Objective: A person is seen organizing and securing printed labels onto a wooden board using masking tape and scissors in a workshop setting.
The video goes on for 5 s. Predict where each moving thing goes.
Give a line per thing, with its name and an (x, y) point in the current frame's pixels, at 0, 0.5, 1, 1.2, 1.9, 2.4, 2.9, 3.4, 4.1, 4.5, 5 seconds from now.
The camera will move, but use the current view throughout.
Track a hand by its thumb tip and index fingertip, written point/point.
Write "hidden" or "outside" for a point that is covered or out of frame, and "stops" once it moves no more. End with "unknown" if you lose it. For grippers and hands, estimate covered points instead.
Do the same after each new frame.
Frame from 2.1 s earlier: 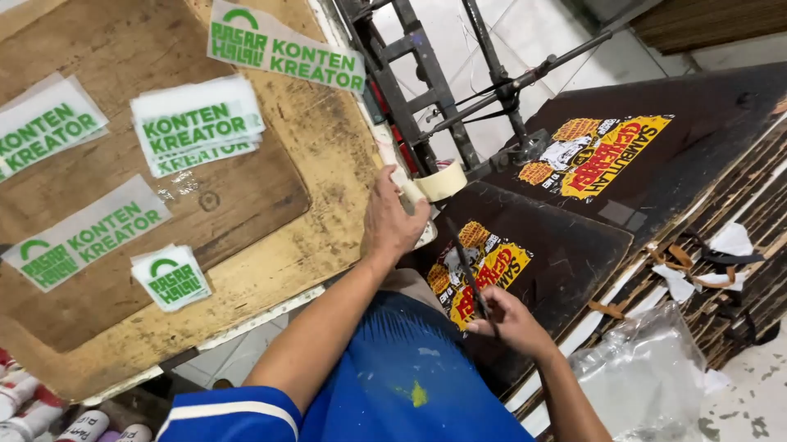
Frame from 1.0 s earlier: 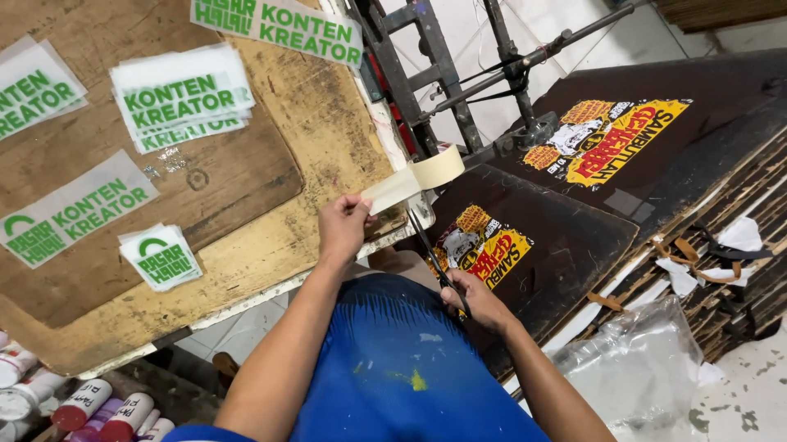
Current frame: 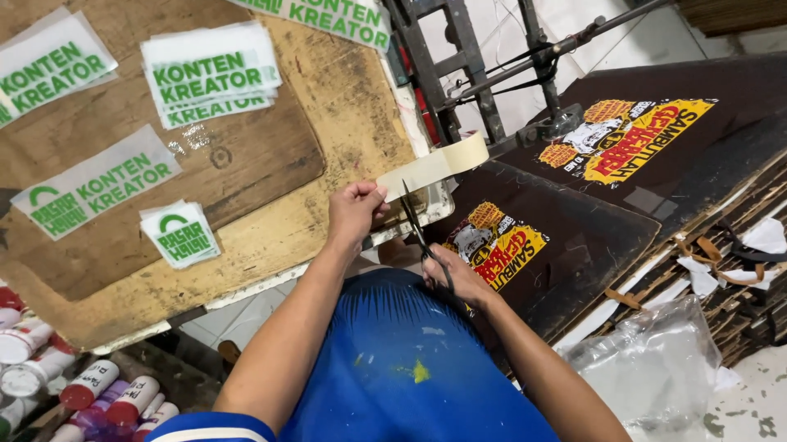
black scissors: (422, 241) (403, 226) (402, 225) (403, 224) (356, 221) (309, 174) stops
small masking tape piece: hidden hidden hidden (379, 187) (282, 233) (138, 275) (87, 253) hidden hidden hidden (36, 204)
left hand: (382, 187)/(376, 187) (379, 186)/(379, 187) (380, 185)/(380, 189) (381, 185)/(380, 189) (275, 236)/(275, 235) (115, 286)/(128, 272) (53, 269)/(68, 253) (25, 239)/(5, 221) (45, 239)/(27, 215) (53, 237)/(35, 215) (58, 240)/(34, 215)
right hand: (424, 259)/(425, 268) (403, 244)/(410, 261) (401, 243)/(409, 260) (400, 247)/(414, 262) (339, 258)/(366, 242) (168, 254)/(160, 239) (88, 247)/(90, 245) (64, 231)/(87, 221) (48, 228)/(75, 216) (36, 226)/(59, 220) (14, 193)/(25, 196)

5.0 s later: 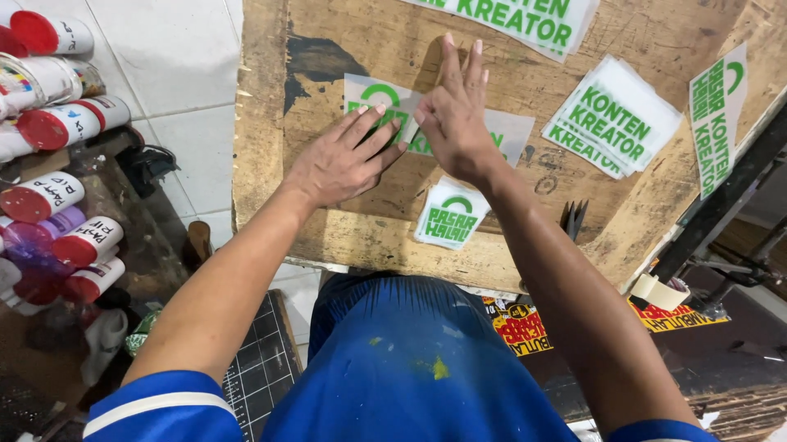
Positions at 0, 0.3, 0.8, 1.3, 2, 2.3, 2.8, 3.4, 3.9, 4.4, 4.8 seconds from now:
small masking tape piece: (412, 128) (409, 128) (407, 127) (408, 125) (410, 119) (410, 118) (407, 125) (409, 125) (412, 131) outside outside
long Pasar Halal Konten Kreator label: (437, 122) (438, 120) (437, 120) (437, 120) (438, 119) (438, 119) (438, 120) (433, 125) (437, 128) outside outside
left hand: (385, 167)/(406, 140) (384, 168)/(404, 140) (382, 169)/(405, 140) (384, 172)/(401, 139) (384, 173)/(401, 138) (381, 171)/(402, 138) (381, 172)/(400, 141) (371, 156)/(368, 118) (345, 162)/(313, 115) (355, 155)/(317, 111) (370, 174)/(362, 141)
right hand: (417, 110)/(427, 123) (417, 109)/(421, 119) (415, 111)/(416, 120) (401, 120)/(415, 114) (400, 119)/(425, 77) (404, 119)/(432, 75) (405, 107)/(449, 57) (427, 167)/(453, 101) (444, 143)/(455, 108) (499, 13)/outside (564, 195)/(588, 170)

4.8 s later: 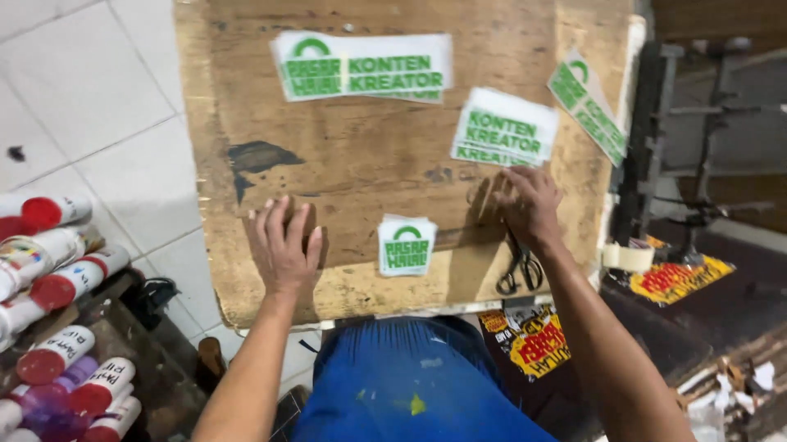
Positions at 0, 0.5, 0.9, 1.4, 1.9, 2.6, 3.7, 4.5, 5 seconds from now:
small Pasar Halal logo label: (406, 247) (411, 249) (412, 241) (329, 189) (332, 186) stops
Konten Kreator text label: (505, 124) (506, 128) (515, 128) (408, 181) stops
left hand: (321, 230)/(306, 206) (404, 257)/(398, 237) (408, 259)/(406, 244) (317, 194)/(301, 170) (355, 241)/(347, 204) stops
right hand: (494, 199)/(504, 173) (524, 146)/(538, 124) (536, 148)/(545, 134) (434, 194)/(441, 169) (403, 237)/(401, 199) stops

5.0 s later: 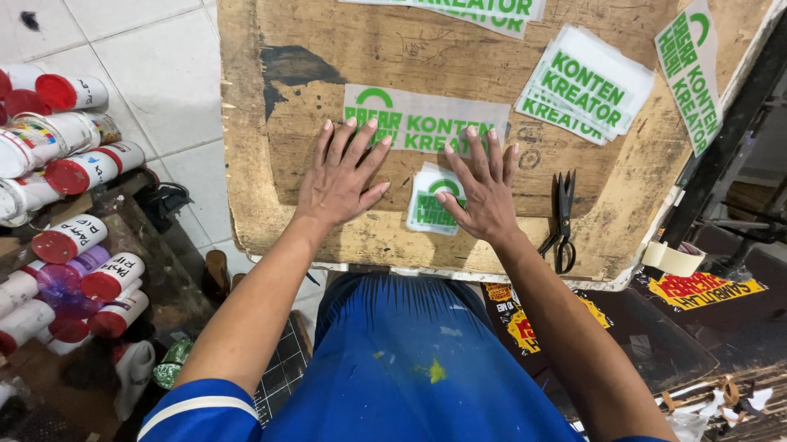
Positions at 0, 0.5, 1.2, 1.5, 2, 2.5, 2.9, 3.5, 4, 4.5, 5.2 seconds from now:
black scissors: (562, 225) (562, 225) (562, 225) (562, 225) (559, 233) (594, 294) (650, 365) (644, 358) (636, 340) (647, 320) (654, 313)
left hand: (388, 183)/(390, 138) (388, 183)/(391, 139) (389, 182)/(391, 138) (397, 173)/(390, 132) (474, 226)/(469, 200) (706, 262)/(702, 244) (694, 280)/(686, 254) (661, 266)/(652, 261) (644, 269)/(636, 265) (633, 263)/(623, 260) (638, 260)/(633, 260)
right hand: (436, 191)/(445, 147) (437, 191)/(445, 146) (435, 188)/(446, 146) (440, 185)/(454, 155) (548, 273)/(580, 256) (598, 321)/(597, 315) (638, 396)/(646, 395) (632, 363)/(636, 363) (621, 358)/(625, 360) (635, 341)/(620, 346) (637, 323)/(621, 332)

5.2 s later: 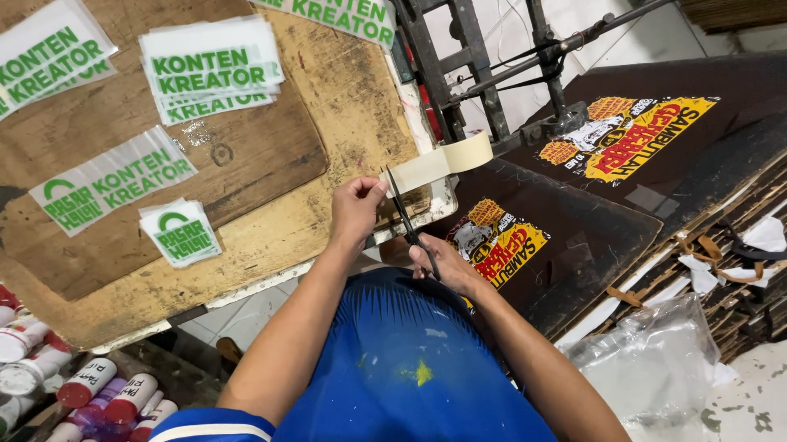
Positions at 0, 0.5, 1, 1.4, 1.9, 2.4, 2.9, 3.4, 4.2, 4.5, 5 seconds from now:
black scissors: (409, 230) (406, 228) (407, 226) (406, 226) (405, 224) (408, 235) (341, 204) (302, 176) stops
small masking tape piece: hidden hidden hidden hidden (383, 187) (357, 205) (218, 255) (106, 272) hidden hidden hidden
small Pasar Halal logo label: (68, 204) (68, 204) (68, 204) (68, 204) (68, 204) (68, 204) (68, 204) (68, 204) (65, 203) (86, 198) (91, 197)
Konten Kreator text label: (143, 167) (143, 167) (143, 167) (143, 167) (143, 167) (143, 167) (143, 167) (143, 167) (128, 172) (123, 172) (110, 173)
left hand: (384, 182)/(383, 184) (385, 185)/(383, 184) (385, 186)/(382, 186) (385, 187)/(382, 186) (384, 188)/(382, 188) (357, 204)/(354, 203) (205, 268)/(217, 256) (87, 286)/(107, 277) (42, 246)/(34, 226) (72, 243)/(67, 221) (80, 241)/(75, 221)
right hand: (408, 247)/(416, 262) (407, 249)/(414, 264) (409, 245)/(414, 264) (406, 242)/(412, 262) (405, 246)/(416, 263) (390, 248)/(415, 252) (319, 247)/(350, 227) (115, 265)/(111, 261) (78, 240)/(96, 227) (79, 242)/(100, 229) (72, 234)/(96, 224)

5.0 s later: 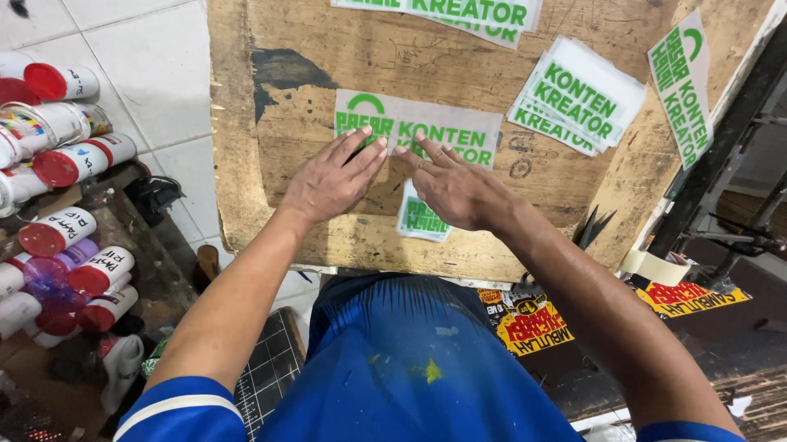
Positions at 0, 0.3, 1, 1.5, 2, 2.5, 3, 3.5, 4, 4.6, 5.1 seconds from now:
right hand: (420, 187)/(431, 185) (423, 186)/(433, 186) (418, 188)/(428, 186) (418, 189)/(428, 187) (418, 139)/(426, 134) (399, 123)/(409, 128) (397, 123)/(409, 128) (388, 137)/(401, 128) (392, 135)/(401, 126) (390, 136)/(399, 121) (391, 138)/(397, 107)

